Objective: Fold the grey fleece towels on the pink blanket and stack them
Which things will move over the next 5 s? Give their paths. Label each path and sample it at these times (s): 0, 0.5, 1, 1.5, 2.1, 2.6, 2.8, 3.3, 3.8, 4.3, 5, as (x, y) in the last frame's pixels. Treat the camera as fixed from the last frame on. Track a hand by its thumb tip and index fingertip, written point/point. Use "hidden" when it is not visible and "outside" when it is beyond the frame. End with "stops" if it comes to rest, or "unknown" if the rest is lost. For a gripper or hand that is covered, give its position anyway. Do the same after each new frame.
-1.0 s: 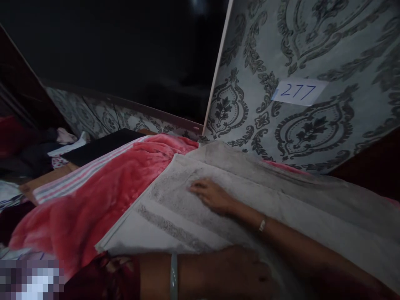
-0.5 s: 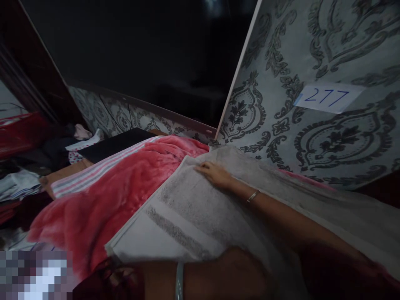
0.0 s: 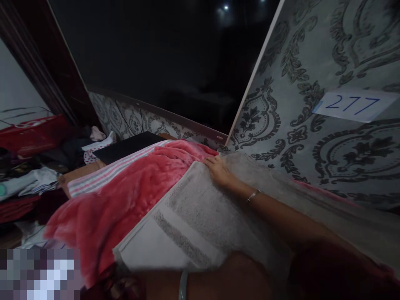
grey striped fleece towel: (275, 242) (275, 242) (275, 242) (275, 242) (292, 239) (305, 240) (307, 241) (308, 238) (283, 247) (289, 260) (286, 263)
left hand: (263, 299)/(251, 295) (266, 295)/(261, 286) (278, 279)/(282, 283) (368, 286)/(349, 282) outside outside outside outside (331, 224)/(319, 206) (297, 258)/(295, 233) (171, 205)/(176, 191)
right hand: (205, 173)/(194, 168) (222, 188)/(211, 179) outside/(346, 283) unknown

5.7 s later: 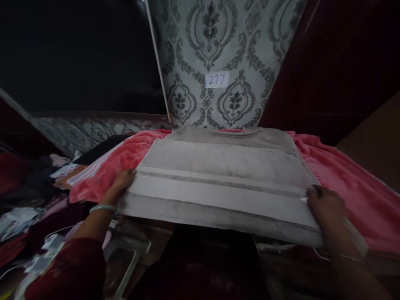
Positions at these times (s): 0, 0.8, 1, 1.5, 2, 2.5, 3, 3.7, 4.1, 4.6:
left hand: (134, 172)/(136, 174) (194, 172)/(196, 173) (186, 163)/(190, 161) (176, 160)/(178, 156) (167, 157)/(164, 150) (151, 156)/(149, 152) (146, 157)/(144, 154) (149, 157)/(146, 153) (154, 154)/(149, 150) (174, 156)/(173, 151)
right hand: (310, 188)/(313, 187) (226, 179)/(216, 174) (203, 176)/(192, 173) (200, 148)/(197, 145) (178, 154)/(174, 147) (166, 156)/(162, 150) (158, 154)/(154, 148) (172, 165)/(166, 158) (193, 161)/(190, 151) (222, 158)/(220, 149)

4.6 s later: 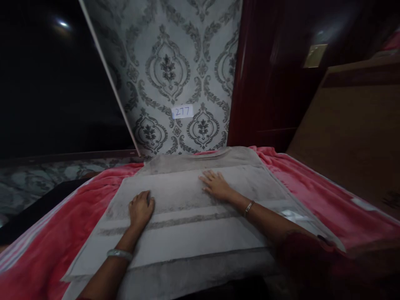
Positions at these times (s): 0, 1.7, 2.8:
grey striped fleece towel: (191, 208) hidden (195, 193)
left hand: (151, 198)/(149, 192) (208, 188)/(207, 179) (211, 185)/(209, 176)

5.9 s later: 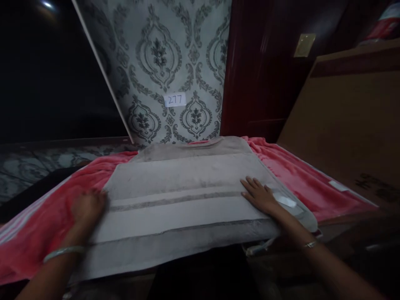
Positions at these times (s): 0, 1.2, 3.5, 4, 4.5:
left hand: (104, 189)/(100, 192) (158, 163)/(158, 158) (168, 169)/(168, 162) (132, 167)/(130, 162) (150, 195)/(148, 182)
right hand: (242, 192)/(240, 181) (214, 163)/(212, 158) unknown

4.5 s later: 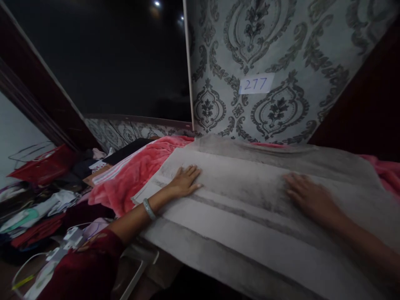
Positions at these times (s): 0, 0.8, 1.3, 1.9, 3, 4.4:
grey striped fleece towel: (250, 196) (250, 196) (250, 196) (250, 196) (241, 186) (244, 186)
left hand: (200, 185)/(200, 170) (197, 180)/(197, 170) (199, 175)/(198, 167) (264, 189)/(265, 177) (261, 187)/(263, 176) (262, 185)/(263, 174)
right hand: (290, 189)/(283, 177) (328, 211)/(330, 201) (377, 233)/(384, 220) (296, 195)/(289, 182) (362, 176)/(359, 176) (352, 214)/(359, 201)

